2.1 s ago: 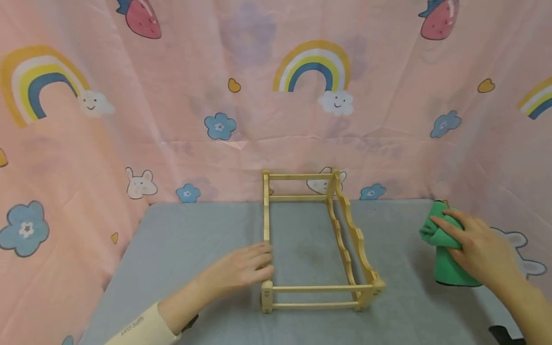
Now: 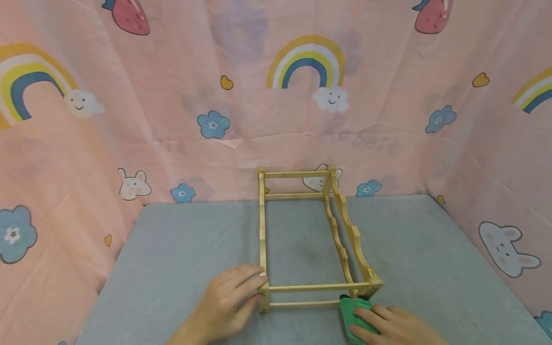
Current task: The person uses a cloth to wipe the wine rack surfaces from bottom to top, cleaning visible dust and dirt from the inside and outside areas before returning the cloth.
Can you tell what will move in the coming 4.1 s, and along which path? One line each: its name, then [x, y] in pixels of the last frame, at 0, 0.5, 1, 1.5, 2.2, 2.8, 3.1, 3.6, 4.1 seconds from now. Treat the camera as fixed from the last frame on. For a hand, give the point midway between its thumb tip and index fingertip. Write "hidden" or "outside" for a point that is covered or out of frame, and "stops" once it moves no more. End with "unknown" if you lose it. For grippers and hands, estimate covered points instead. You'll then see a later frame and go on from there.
green cloth: [361, 321] [346, 320] [314, 319] [288, 319] [321, 319] [363, 318] [372, 316] [381, 309] [352, 308]
right hand: [360, 342] [342, 341] [309, 341] [282, 339] [316, 339] [356, 338] [362, 337] [375, 329] [346, 329]

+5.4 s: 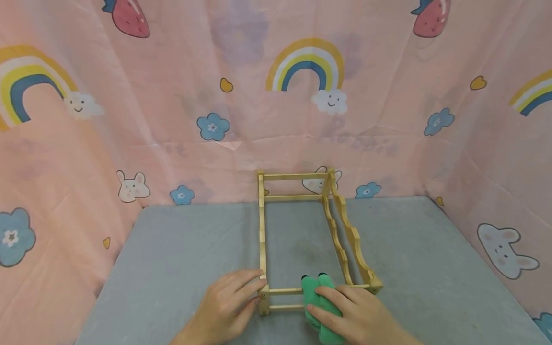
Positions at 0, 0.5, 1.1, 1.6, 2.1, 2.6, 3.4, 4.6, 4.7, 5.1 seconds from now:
green cloth: [324, 308] [369, 306] [417, 286] [423, 263] [420, 256] [418, 257] [419, 257] [441, 260] [440, 260] [436, 261]
left hand: [273, 287] [274, 287] [276, 285] [333, 285] [381, 302] [380, 275] [369, 299] [310, 319] [310, 316] [311, 301]
right hand: [320, 327] [363, 314] [409, 283] [420, 252] [419, 243] [416, 243] [417, 246] [438, 247] [438, 247] [433, 248]

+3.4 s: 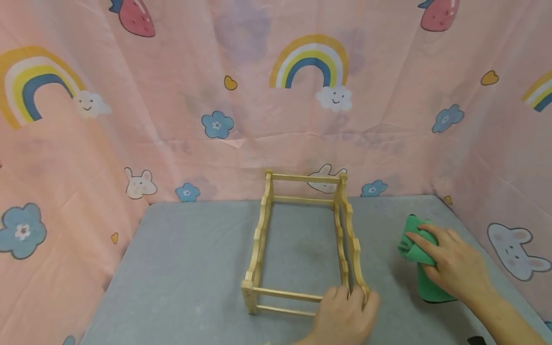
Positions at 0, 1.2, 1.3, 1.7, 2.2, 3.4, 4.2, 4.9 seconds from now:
green cloth: [425, 257] [447, 261] [447, 261] [442, 261] [441, 262] [446, 262] [425, 280] [385, 300]
left hand: [373, 298] [312, 317] [313, 314] [314, 299] [311, 297] [265, 263] [254, 260] [254, 263]
right hand: [423, 245] [445, 247] [444, 247] [440, 248] [439, 250] [444, 248] [424, 278] [383, 298]

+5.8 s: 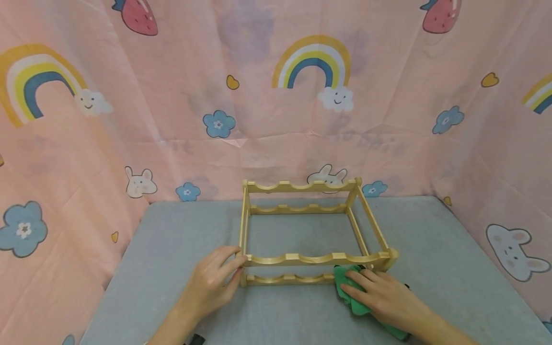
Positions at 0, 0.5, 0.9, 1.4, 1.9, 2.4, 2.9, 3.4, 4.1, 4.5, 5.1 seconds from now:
green cloth: [360, 295] [335, 293] [313, 293] [290, 292] [280, 291] [314, 293] [361, 295] [380, 297] [395, 286] [382, 279] [350, 276]
right hand: [355, 291] [329, 288] [307, 293] [278, 298] [272, 294] [305, 295] [349, 293] [374, 293] [394, 290] [380, 281] [347, 278]

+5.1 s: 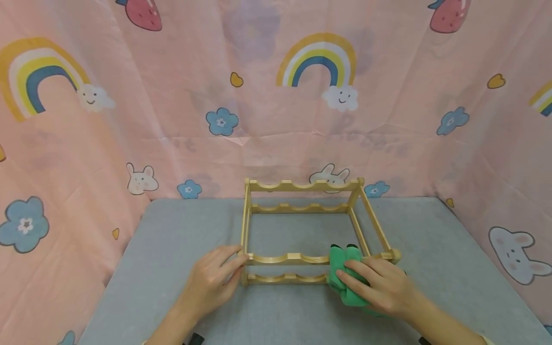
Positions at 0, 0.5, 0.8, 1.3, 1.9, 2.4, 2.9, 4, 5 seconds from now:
wooden wine rack: [312, 231] [313, 231] [312, 231] [312, 230] [312, 230] [312, 231] [312, 230] [311, 244] [312, 251]
green cloth: [353, 277] [308, 275] [298, 276] [284, 276] [332, 273] [363, 270] [387, 265] [404, 231] [319, 204]
left hand: [255, 260] [255, 260] [254, 260] [254, 260] [255, 259] [265, 259] [275, 259] [273, 276] [271, 286]
right hand: [349, 279] [303, 276] [290, 276] [277, 280] [326, 275] [360, 271] [383, 263] [401, 230] [316, 205]

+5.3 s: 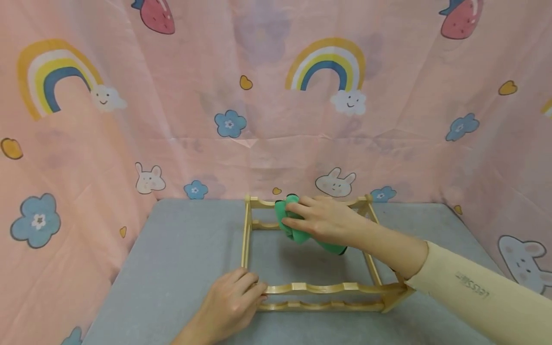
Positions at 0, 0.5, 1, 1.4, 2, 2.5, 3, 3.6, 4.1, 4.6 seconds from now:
green cloth: [303, 222] [293, 235] [281, 235] [276, 234] [300, 234] [309, 233] [297, 233] [274, 234] [292, 234] [285, 233]
right hand: [299, 221] [287, 233] [280, 232] [275, 231] [301, 231] [309, 229] [293, 230] [273, 233] [289, 230] [281, 230]

